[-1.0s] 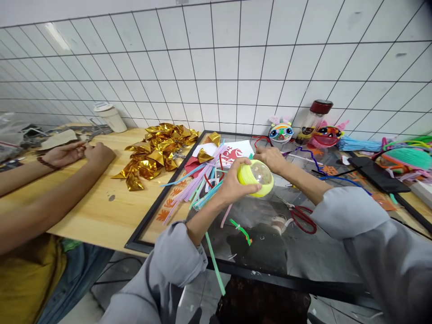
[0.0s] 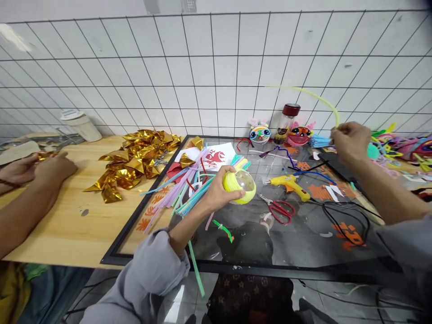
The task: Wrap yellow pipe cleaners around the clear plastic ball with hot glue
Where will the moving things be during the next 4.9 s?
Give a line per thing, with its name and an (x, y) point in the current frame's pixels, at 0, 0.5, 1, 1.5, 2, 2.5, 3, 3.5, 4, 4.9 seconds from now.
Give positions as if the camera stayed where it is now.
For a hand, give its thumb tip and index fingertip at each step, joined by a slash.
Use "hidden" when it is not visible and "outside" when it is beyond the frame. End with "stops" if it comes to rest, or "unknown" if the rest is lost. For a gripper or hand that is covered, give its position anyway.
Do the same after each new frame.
clear plastic ball wrapped in yellow: (240, 186) (245, 194) stops
yellow pipe cleaner: (313, 94) (289, 249) (277, 251) (270, 257) (279, 262) (278, 257) (278, 257) (278, 257) (278, 257) (280, 263)
left hand: (244, 194)/(235, 174) (249, 205)/(246, 184) (250, 208)/(247, 186) (248, 206)/(242, 184) (247, 204)/(242, 183) (250, 207)/(246, 185) (251, 209)/(246, 180) (251, 210)/(251, 181) (253, 210)/(251, 184) (254, 212)/(250, 184)
right hand: (318, 120)/(314, 129) (272, 189)/(265, 191) (267, 197)/(260, 201) (263, 200)/(257, 202) (271, 202)/(261, 196) (257, 189)/(245, 183) (256, 188)/(244, 183) (257, 189)/(245, 183) (276, 177)/(269, 168) (287, 182)/(292, 185)

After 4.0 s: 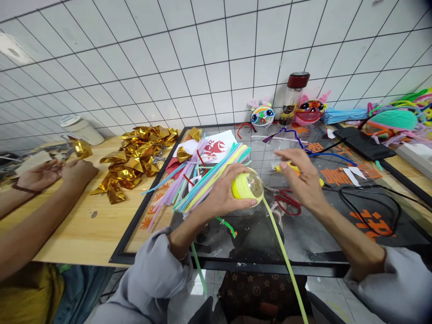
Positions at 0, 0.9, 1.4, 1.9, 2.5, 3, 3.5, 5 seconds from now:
right hand: (281, 164)/(272, 155) (295, 168)/(302, 170) (289, 170)/(297, 164) (287, 170)/(298, 164) (288, 170)/(300, 165) (290, 170)/(302, 168) (290, 171)/(300, 170) (290, 171)/(301, 165)

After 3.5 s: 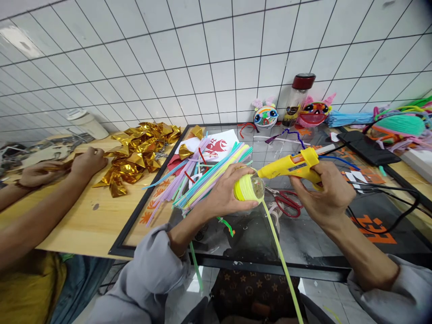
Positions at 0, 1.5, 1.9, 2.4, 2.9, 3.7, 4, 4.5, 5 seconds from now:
clear plastic ball wrapped in yellow: (249, 188) (249, 188) (250, 187) (250, 188) (249, 188) (243, 180) (245, 183) (247, 186) (247, 187)
yellow pipe cleaner: (282, 257) (282, 257) (283, 258) (283, 258) (284, 262) (277, 251) (289, 247) (281, 250) (276, 249)
yellow hot glue gun: (294, 165) (295, 163) (293, 163) (294, 162) (300, 164) (308, 170) stops
left hand: (257, 205)/(257, 174) (256, 204)/(256, 175) (257, 205)/(257, 175) (256, 204)/(256, 174) (256, 203)/(255, 175) (250, 190)/(244, 166) (254, 194)/(249, 170) (256, 196)/(252, 173) (255, 197)/(253, 173)
right hand: (291, 173)/(302, 172) (292, 172)/(303, 167) (289, 173)/(299, 167) (288, 171)/(300, 166) (297, 169)/(306, 170) (270, 194)/(262, 196) (278, 204)/(265, 201) (269, 199)/(259, 199) (264, 198)/(254, 197)

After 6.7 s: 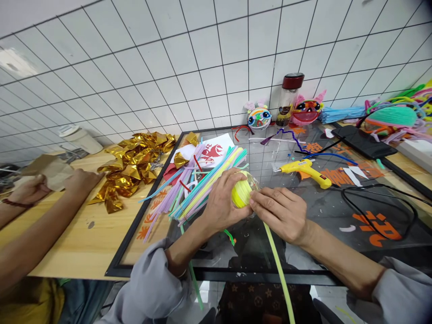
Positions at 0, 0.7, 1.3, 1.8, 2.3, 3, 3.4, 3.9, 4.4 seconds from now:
left hand: (249, 200)/(247, 182) (249, 200)/(248, 182) (249, 201)/(251, 181) (249, 202)/(249, 182) (250, 202)/(250, 183) (249, 206)/(249, 183) (243, 189)/(247, 183) (244, 185)/(244, 182) (236, 179)/(235, 176)
right hand: (257, 208)/(252, 207) (254, 209)/(251, 209) (255, 209)/(252, 210) (255, 209)/(251, 209) (257, 207)/(250, 206) (260, 203)/(252, 206) (256, 203)/(248, 206) (254, 205)/(246, 206) (260, 219)/(257, 225)

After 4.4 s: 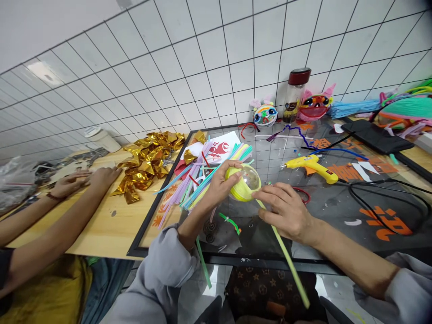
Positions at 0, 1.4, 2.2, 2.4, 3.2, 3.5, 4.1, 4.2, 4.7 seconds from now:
yellow pipe cleaner: (280, 243) (265, 182) (270, 190) (269, 183) (286, 173) (271, 247) (278, 238) stops
right hand: (263, 210)/(260, 216) (272, 182)/(258, 183) (265, 183)/(278, 196) (259, 184)/(271, 198) (263, 174)/(255, 170) (261, 177)/(249, 165) (249, 170)/(235, 166) (248, 170)/(235, 166) (249, 172)/(236, 172)

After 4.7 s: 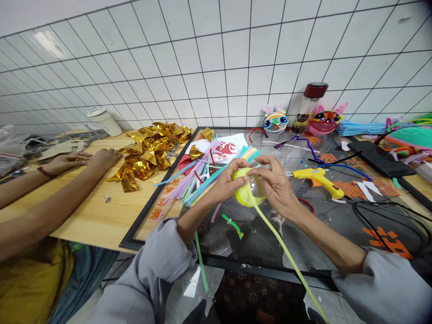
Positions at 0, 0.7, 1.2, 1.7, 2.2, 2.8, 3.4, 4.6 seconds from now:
left hand: (250, 178)/(248, 169) (247, 178)/(247, 173) (249, 179)/(247, 169) (251, 175)/(249, 169) (250, 197)/(252, 173) (250, 192)/(259, 175) (251, 193)/(259, 176) (258, 205)/(262, 168)
right hand: (258, 177)/(245, 175) (268, 176)/(256, 165) (258, 175)/(244, 173) (260, 174)/(245, 174) (265, 173)/(249, 173) (265, 174)/(251, 171) (262, 174)/(256, 170) (267, 175)/(262, 165)

